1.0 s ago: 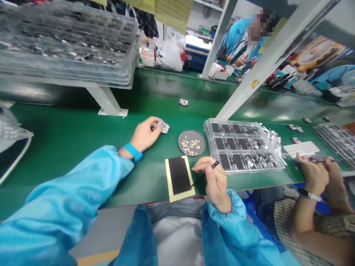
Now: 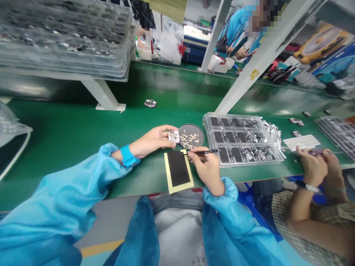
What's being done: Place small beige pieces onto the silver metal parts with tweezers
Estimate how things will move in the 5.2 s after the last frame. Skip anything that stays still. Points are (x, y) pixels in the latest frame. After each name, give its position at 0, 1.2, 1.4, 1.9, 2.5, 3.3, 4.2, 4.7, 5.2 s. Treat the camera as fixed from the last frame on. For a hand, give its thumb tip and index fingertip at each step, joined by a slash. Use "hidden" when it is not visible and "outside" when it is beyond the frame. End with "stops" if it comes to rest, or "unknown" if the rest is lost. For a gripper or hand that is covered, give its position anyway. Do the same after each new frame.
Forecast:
silver metal part with pink rim: (174, 137) (171, 153) (172, 152) (174, 152) (174, 150) (173, 147) (180, 153) (180, 157) (182, 154)
black tweezers: (202, 152) (203, 152) (201, 155) (200, 157) (199, 156) (200, 156) (246, 141) (262, 135) (275, 134)
left hand: (179, 146)/(179, 132) (177, 152)/(176, 148) (177, 152)/(177, 148) (178, 151)/(178, 148) (179, 149)/(180, 145) (177, 145)/(179, 140) (184, 151)/(177, 148) (182, 149)/(180, 152) (180, 149)/(184, 148)
right hand: (190, 154)/(191, 152) (190, 152)/(192, 151) (187, 153)/(189, 152) (185, 155)/(185, 153) (186, 155)/(186, 153) (188, 157)/(190, 155) (254, 137)/(255, 133) (253, 139)/(257, 138) (262, 134)/(265, 138)

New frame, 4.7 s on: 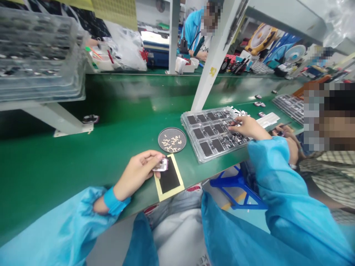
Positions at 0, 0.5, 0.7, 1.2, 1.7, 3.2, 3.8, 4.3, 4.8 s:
silver metal part with pink rim: (161, 165) (164, 161) (163, 159) stops
black tweezers: (235, 123) (242, 120) (205, 144) (180, 150) (180, 149) (184, 154) (183, 152) (187, 163) (183, 159)
small dark electronic component: hidden (232, 125) (187, 152) (163, 156) stops
left hand: (164, 155)/(165, 159) (162, 156)/(167, 153) (164, 158)/(167, 151) (163, 165)/(164, 148) (164, 163)/(165, 149) (162, 158)/(167, 150) stops
right hand: (229, 128)/(232, 127) (232, 122)/(236, 125) (192, 150)/(194, 146) (167, 157)/(175, 156) (167, 157)/(176, 155) (180, 158)/(179, 155) (181, 147)/(183, 151) (181, 160)/(184, 163) unknown

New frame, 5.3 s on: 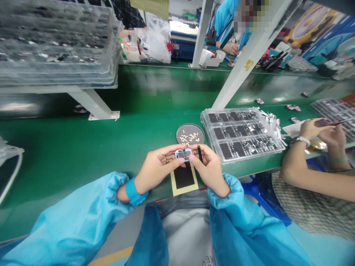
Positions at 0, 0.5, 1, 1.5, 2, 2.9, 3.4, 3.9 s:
silver metal part with pink rim: (183, 154) (184, 157) (181, 154) (180, 152) (178, 155) (181, 155) (181, 155) (164, 134)
black tweezers: (200, 154) (195, 155) (195, 153) (194, 151) (195, 156) (197, 148) (190, 151) (210, 134)
left hand: (185, 161)/(186, 146) (185, 161)/(188, 152) (183, 156)/(186, 148) (181, 156)/(184, 148) (181, 157)/(185, 150) (180, 156)/(184, 150) (181, 155)/(185, 150) (164, 132)/(164, 126)
right hand: (188, 156)/(190, 148) (182, 159)/(185, 153) (180, 153)/(184, 155) (181, 152)/(183, 151) (183, 158)/(183, 157) (185, 153)/(186, 154) (185, 155)/(184, 154) (202, 136)/(201, 136)

